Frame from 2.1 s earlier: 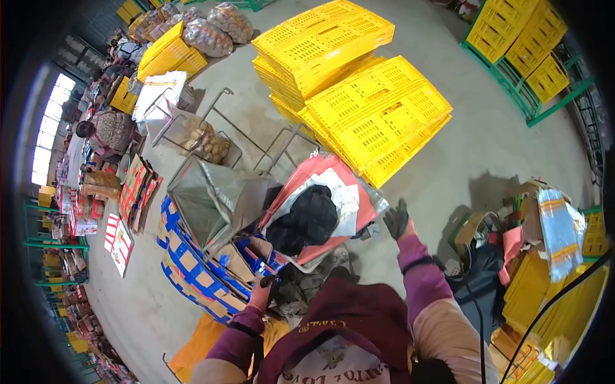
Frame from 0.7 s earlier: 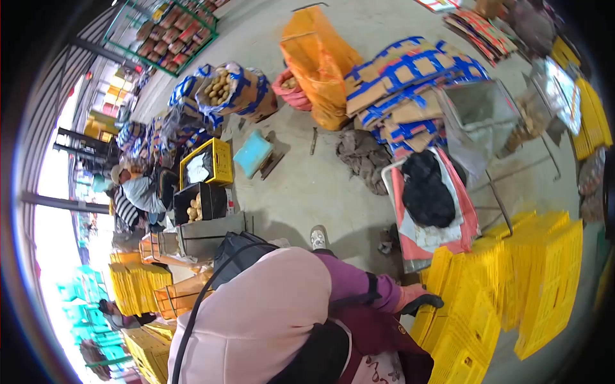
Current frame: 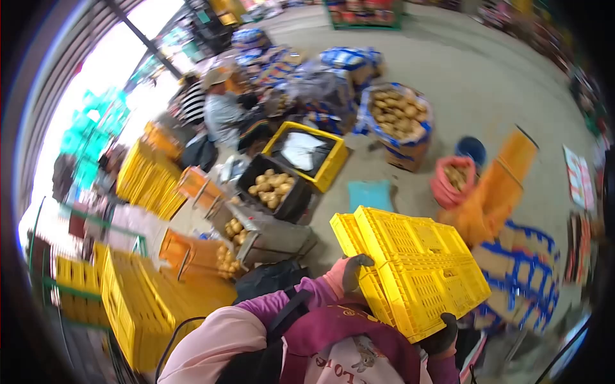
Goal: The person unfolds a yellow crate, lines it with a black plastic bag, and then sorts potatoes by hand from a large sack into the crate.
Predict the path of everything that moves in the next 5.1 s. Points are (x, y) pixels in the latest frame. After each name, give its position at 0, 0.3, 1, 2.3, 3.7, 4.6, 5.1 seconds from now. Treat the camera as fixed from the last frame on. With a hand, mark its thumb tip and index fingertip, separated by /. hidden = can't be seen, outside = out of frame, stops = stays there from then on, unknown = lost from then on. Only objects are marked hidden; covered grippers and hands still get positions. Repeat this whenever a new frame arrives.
yellow folding crate: (384, 274) (329, 214) (300, 79) (270, 80) (307, 142) (303, 140) (309, 139)
yellow folding crate: (423, 269) (392, 189) (343, 118) (334, 64) stops
left hand: (370, 262)/(380, 254) (322, 222)/(328, 206) (288, 102)/(293, 101) (266, 106)/(267, 116) (310, 176)/(304, 186) (335, 147)/(331, 147) (323, 165)/(319, 164)
right hand: (448, 316)/(438, 294) (432, 212)/(410, 198) (361, 77)/(354, 82) (306, 82)/(302, 92) (335, 134)/(341, 135) (339, 140)/(341, 135) (344, 139)/(348, 139)

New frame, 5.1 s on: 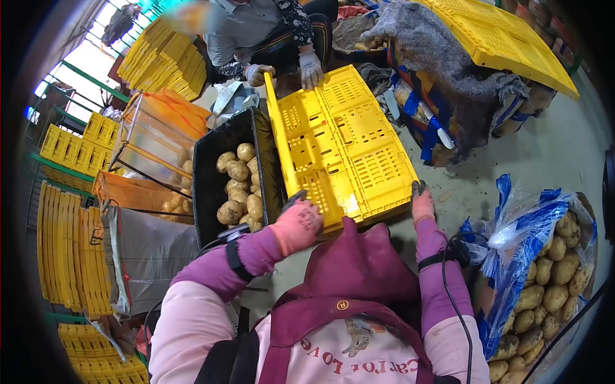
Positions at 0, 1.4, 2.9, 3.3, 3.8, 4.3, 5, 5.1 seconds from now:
yellow folding crate: (338, 152) (343, 147) (311, 140) stops
black liner bag: hidden hidden (164, 336) (182, 333) (255, 205) (308, 155) (304, 190) (303, 187)
left hand: (316, 236)/(312, 224) (369, 191)/(371, 179) (183, 293)/(188, 296) (218, 346)/(223, 349) (177, 333)/(186, 332) (196, 307)/(194, 306) (215, 294)/(209, 296) (209, 287)/(199, 282)
right hand: (413, 183)/(420, 182) (424, 147)/(426, 145) (227, 311)/(203, 278) (205, 305)/(201, 297) (343, 165)/(338, 146) (375, 12)/outside (339, 126)/(349, 129) (343, 160)/(367, 163)

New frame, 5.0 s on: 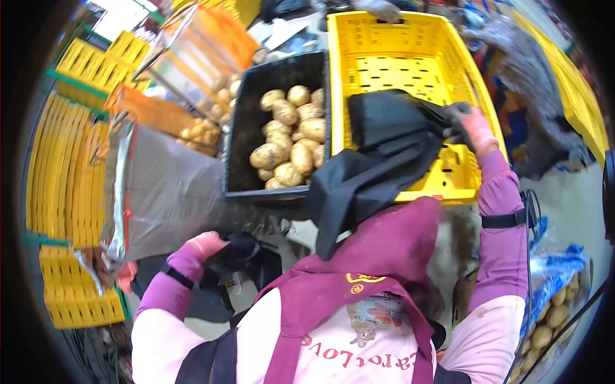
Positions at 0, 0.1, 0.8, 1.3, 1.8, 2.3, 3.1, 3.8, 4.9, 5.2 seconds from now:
black liner bag: (380, 158) (380, 155) (402, 91) (420, 82) (415, 98) (398, 98) (411, 61) (413, 101) (408, 117) (414, 103)
left hand: (232, 247)/(221, 247) (228, 239)/(215, 230) (388, 19)/(403, 11) (395, 67)/(407, 44) (364, 66)/(365, 70) (352, 84)/(356, 73) (430, 128)/(433, 131) (323, 109)/(321, 115) (316, 196)/(313, 172) (408, 172)/(416, 156)
right hand: (444, 110)/(445, 115) (439, 145)/(452, 155) (486, 155)/(485, 145) (431, 126)/(446, 113) (451, 122)/(448, 119) (439, 121)/(444, 114) (432, 151)/(441, 148) (501, 160)/(499, 152) (511, 200)/(515, 197) (456, 152)/(462, 151)

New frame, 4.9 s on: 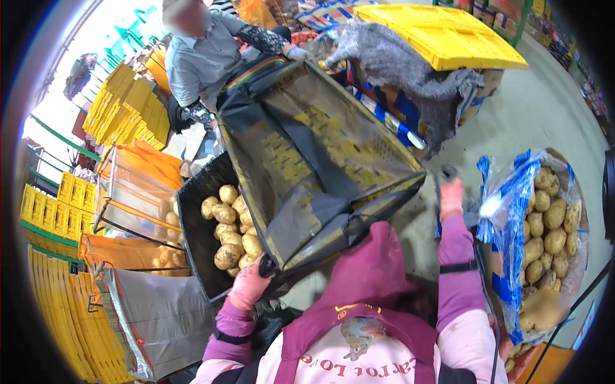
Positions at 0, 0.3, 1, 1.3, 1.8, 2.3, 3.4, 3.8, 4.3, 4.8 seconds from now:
black liner bag: (312, 168) (305, 157) (331, 156) stops
left hand: (272, 272)/(261, 255) (315, 221)/(315, 205) (418, 200)/(418, 181) (524, 273)/(542, 256) (487, 305)/(512, 290) (551, 229)/(557, 218) (582, 266)/(587, 240) (568, 247)/(576, 234) stops
right hand: (436, 171)/(439, 166) (350, 178)/(359, 172) (452, 296)/(473, 271) (511, 352)/(537, 333) (519, 339)/(527, 333) (568, 303)/(572, 295) (578, 270)/(569, 256) (573, 277)/(573, 253) (570, 278)/(582, 254) (570, 279)/(583, 256)

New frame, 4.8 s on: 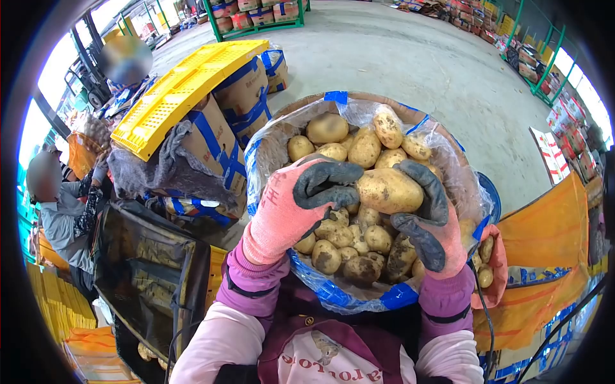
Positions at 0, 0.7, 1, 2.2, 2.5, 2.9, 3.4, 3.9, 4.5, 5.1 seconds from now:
large oval potato: (389, 190) (318, 216) (155, 242) (170, 265) (173, 270) stops
smooth pale potato: hidden hidden hidden (381, 215) (348, 251) (161, 271) hidden hidden hidden hidden
plump speckled potato: (332, 154) (332, 154) (332, 154) (332, 154) (332, 154) (332, 154) (332, 154) (342, 158) (394, 230) (399, 225)
left hand: (336, 200)/(347, 173) (301, 255)/(292, 185) (145, 247)/(146, 238) (370, 183)/(373, 208) (332, 245)/(335, 215) (159, 264)/(157, 260) (267, 169)/(270, 146) (348, 177)/(343, 147) (368, 244)/(369, 202) (401, 256)/(389, 186)
right hand: (394, 223)/(406, 169) (376, 233)/(396, 173) (390, 210)/(398, 170) (399, 239)/(407, 189) (408, 234)/(402, 216) (401, 207)/(390, 194) (405, 220)/(400, 201) (413, 215)/(408, 189) (392, 262)/(400, 201) (400, 247)/(412, 198)

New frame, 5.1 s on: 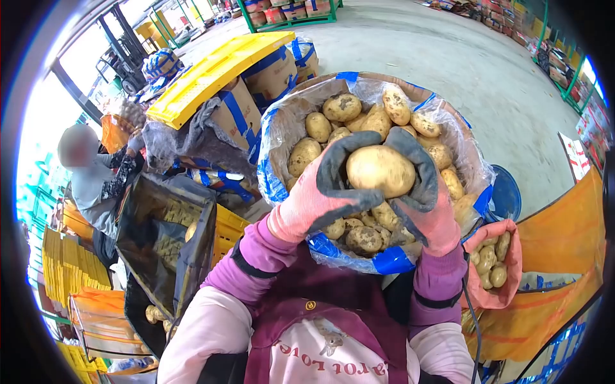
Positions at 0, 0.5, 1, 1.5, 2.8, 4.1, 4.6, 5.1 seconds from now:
plump speckled potato: (381, 171) (189, 149) (189, 237) (270, 206) hidden hidden hidden hidden
long oval potato: hidden hidden hidden hidden hidden (391, 187) (375, 177) (353, 187)
left hand: (380, 199)/(372, 136) (195, 169)/(187, 141) (197, 216)/(191, 203) (277, 247)/(253, 175) (69, 258)/(71, 249) (383, 201)/(399, 153) (360, 191)/(360, 145) (355, 220)/(357, 158)
right hand: (386, 198)/(393, 146) (404, 170)/(403, 145) (428, 161)/(425, 144) (399, 182)/(396, 154) (421, 180)/(418, 167) (426, 178)/(407, 157) (386, 212)/(394, 149) (389, 211)/(385, 161)

